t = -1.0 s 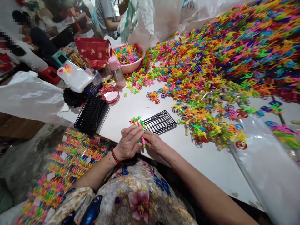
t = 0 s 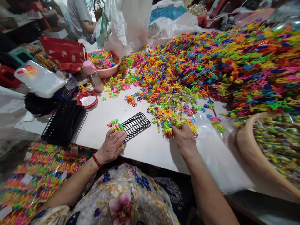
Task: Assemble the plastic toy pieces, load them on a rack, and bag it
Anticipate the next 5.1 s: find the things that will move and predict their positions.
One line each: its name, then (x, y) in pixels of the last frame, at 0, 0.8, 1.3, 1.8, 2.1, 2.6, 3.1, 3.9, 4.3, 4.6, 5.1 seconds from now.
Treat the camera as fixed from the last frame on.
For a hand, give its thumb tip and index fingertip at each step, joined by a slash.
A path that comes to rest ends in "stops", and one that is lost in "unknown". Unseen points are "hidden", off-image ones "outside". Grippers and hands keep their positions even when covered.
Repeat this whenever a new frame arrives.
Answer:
yellow, green and orange toy bicycle: (169, 130) (127, 138) (125, 138) (123, 140) (121, 143) hidden hidden hidden hidden hidden hidden
yellow and green toy bicycle: hidden hidden hidden hidden hidden (159, 126) (139, 135) (125, 140) (123, 142) stops
left hand: (123, 146)/(128, 135) (122, 146)/(124, 131) (122, 144)/(123, 129) (125, 146)/(127, 131) (121, 148)/(126, 134) (124, 147)/(127, 133) (122, 145)/(124, 130) (123, 143)/(127, 130) (125, 145)/(128, 130) (127, 145)/(131, 132) (121, 136)/(125, 124)
right hand: (175, 131)/(172, 130) (123, 139)/(123, 142) (125, 140)/(124, 142) unknown

